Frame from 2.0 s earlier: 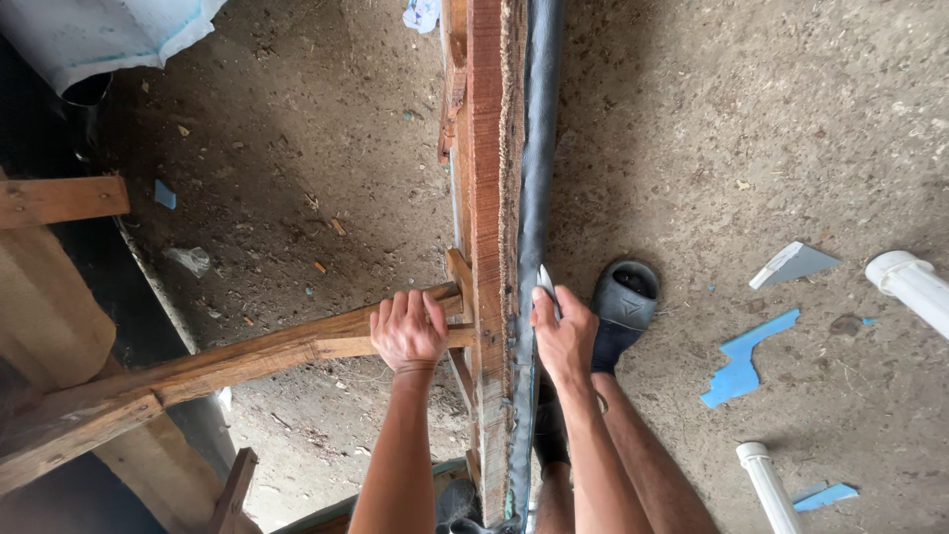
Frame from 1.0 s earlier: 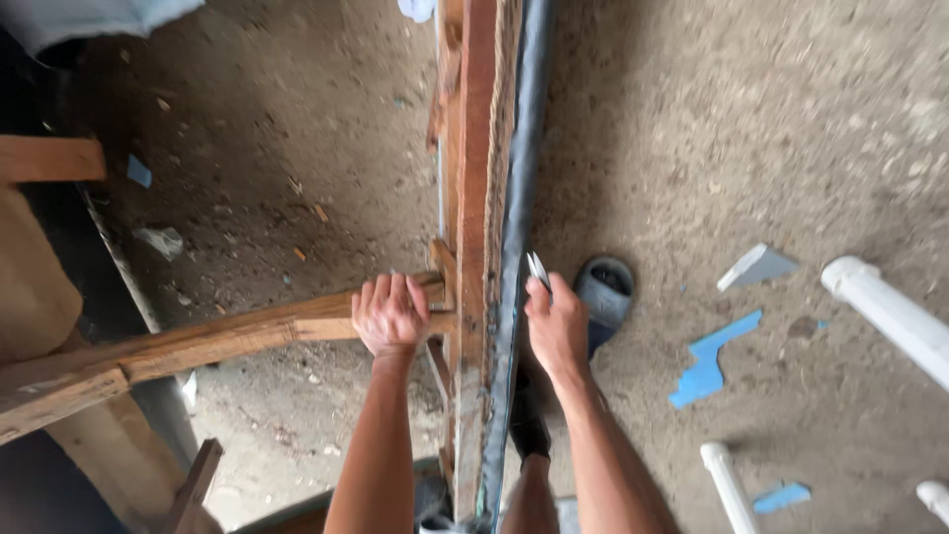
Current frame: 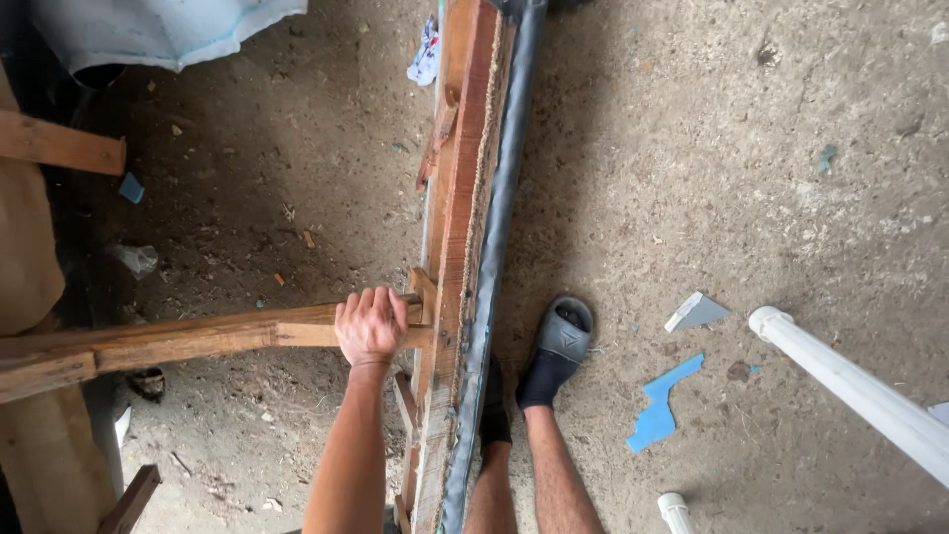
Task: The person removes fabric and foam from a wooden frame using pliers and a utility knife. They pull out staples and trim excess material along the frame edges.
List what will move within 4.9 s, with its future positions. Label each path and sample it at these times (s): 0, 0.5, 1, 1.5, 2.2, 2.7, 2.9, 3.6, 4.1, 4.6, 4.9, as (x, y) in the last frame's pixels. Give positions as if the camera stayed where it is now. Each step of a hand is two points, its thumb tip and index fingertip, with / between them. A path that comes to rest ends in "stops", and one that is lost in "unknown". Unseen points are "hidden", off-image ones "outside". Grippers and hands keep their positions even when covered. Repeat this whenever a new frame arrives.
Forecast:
metal scissors with pale loop handles: (515, 494) (538, 487) (481, 414) (441, 412) (474, 398) (476, 408) (470, 412) (467, 422) (471, 407) (466, 401) (451, 387)
left hand: (389, 290)/(386, 307) (389, 282)/(386, 299) (371, 287)/(368, 302) (370, 280)/(355, 276) (417, 404)/(405, 375) (410, 405)/(400, 384) (408, 409)/(389, 379) (416, 403)/(409, 390) (428, 379)/(423, 366) (432, 305)/(429, 291) (440, 281)/(433, 283)
right hand: (485, 368)/(497, 362) (479, 423)/(492, 417) (483, 396)/(474, 391) (445, 382)/(436, 371) (480, 366)/(477, 361) (475, 381)/(476, 369) (468, 383)/(471, 372) (457, 388)/(460, 389) (463, 383)/(464, 388) (461, 379)/(454, 374) (450, 365)/(442, 369)

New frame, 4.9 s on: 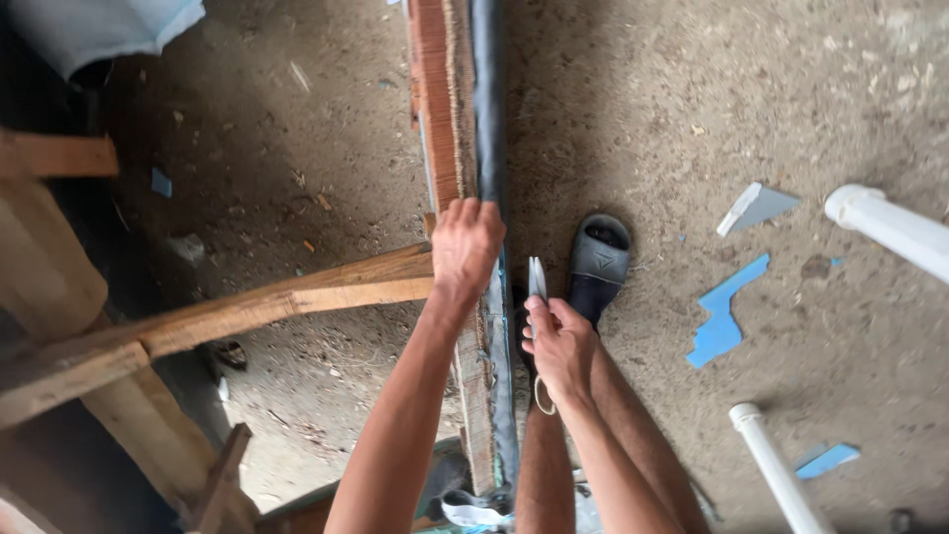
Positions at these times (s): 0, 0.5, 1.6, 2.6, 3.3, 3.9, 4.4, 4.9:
metal scissors with pale loop handles: (540, 323) (519, 287) (519, 269) (524, 253) (531, 248) (530, 219) (531, 209) (533, 211)
left hand: (493, 211)/(486, 215) (494, 228)/(488, 225) (478, 56)/(458, 48) (489, 71)/(468, 63) (487, 78)/(467, 74) (487, 82)/(469, 74) (484, 81)/(467, 78) (487, 90)/(468, 86)
right hand: (532, 300)/(525, 307) (503, 258)/(511, 262) (512, 234)/(509, 249) (517, 217)/(514, 235) (523, 213)/(517, 227) (521, 180)/(518, 200) (520, 168)/(519, 189) (522, 170)/(520, 190)

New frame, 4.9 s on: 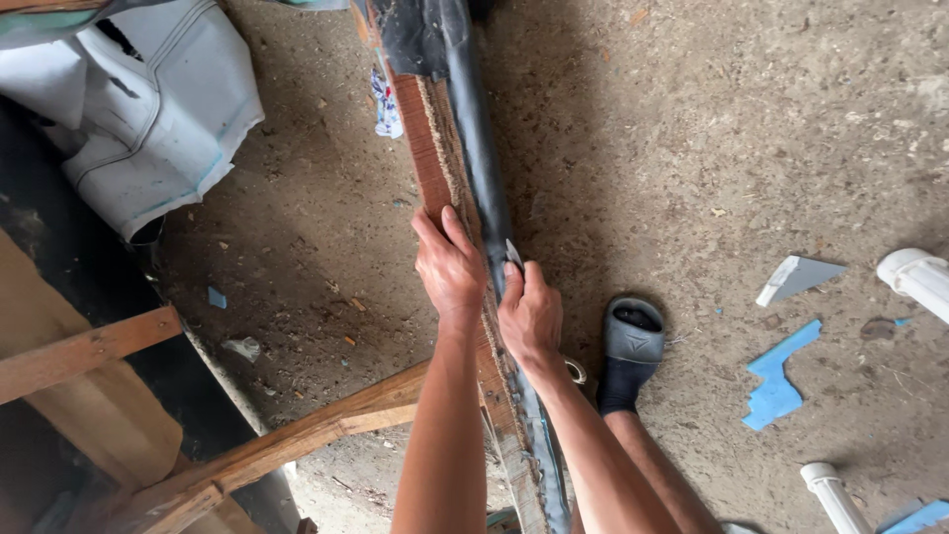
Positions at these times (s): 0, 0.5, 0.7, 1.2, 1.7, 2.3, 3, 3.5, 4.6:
metal scissors with pale loop handles: (531, 300) (529, 274) (533, 269) (527, 252) (526, 228) (525, 218) (518, 194) (521, 192) (624, 238)
left hand: (446, 209)/(431, 206) (449, 207)/(435, 206) (450, 209)/(435, 207) (449, 212)/(434, 209) (450, 215)/(435, 213) (453, 217)/(436, 216) (451, 223)/(435, 225) (453, 227)/(434, 228) (478, 218)/(449, 214)
right hand: (509, 263)/(514, 280) (507, 240)/(513, 259) (509, 232)/(514, 250) (505, 213)/(509, 234) (504, 192)/(508, 217) (501, 178)/(503, 203) (493, 155)/(497, 184) (492, 153)/(495, 186) (592, 197)/(586, 217)

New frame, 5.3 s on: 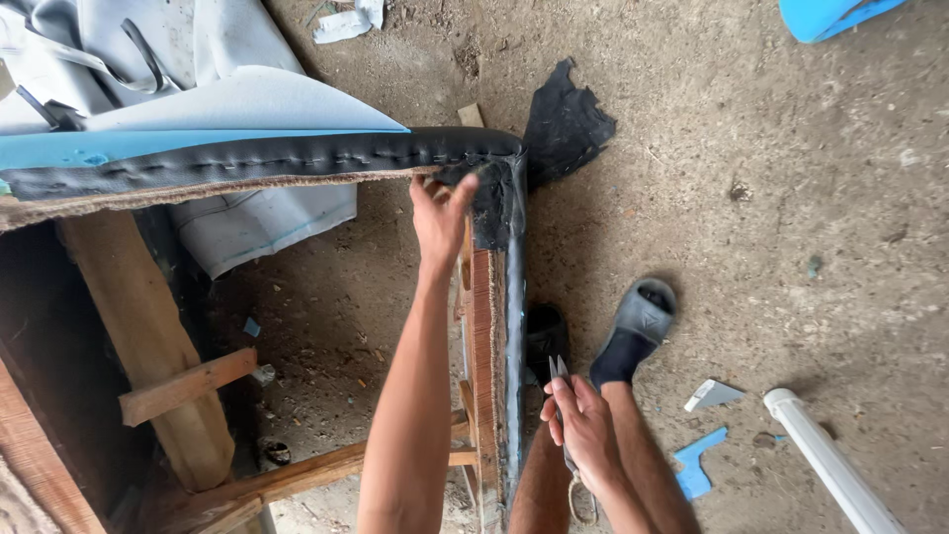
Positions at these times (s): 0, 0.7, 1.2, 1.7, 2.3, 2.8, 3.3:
metal scissors with pale loop handles: (566, 424) (525, 383) (529, 386) (527, 382) (530, 383) (531, 377) (535, 385)
torn black fabric patch: (491, 205) (474, 192) (492, 292) (468, 290) (434, 287) stops
left hand: (470, 182)/(422, 179) (445, 169)/(436, 167) (482, 288)/(484, 294) (449, 247)/(454, 215) (438, 102)/(445, 104) (460, 199)/(467, 192) (397, 262)/(400, 245)
right hand: (557, 381)/(545, 392) (519, 341)/(505, 355) (527, 342)/(512, 351) (528, 338)/(512, 350) (533, 340)/(516, 350) (530, 333)/(514, 344) (536, 342)/(519, 350)

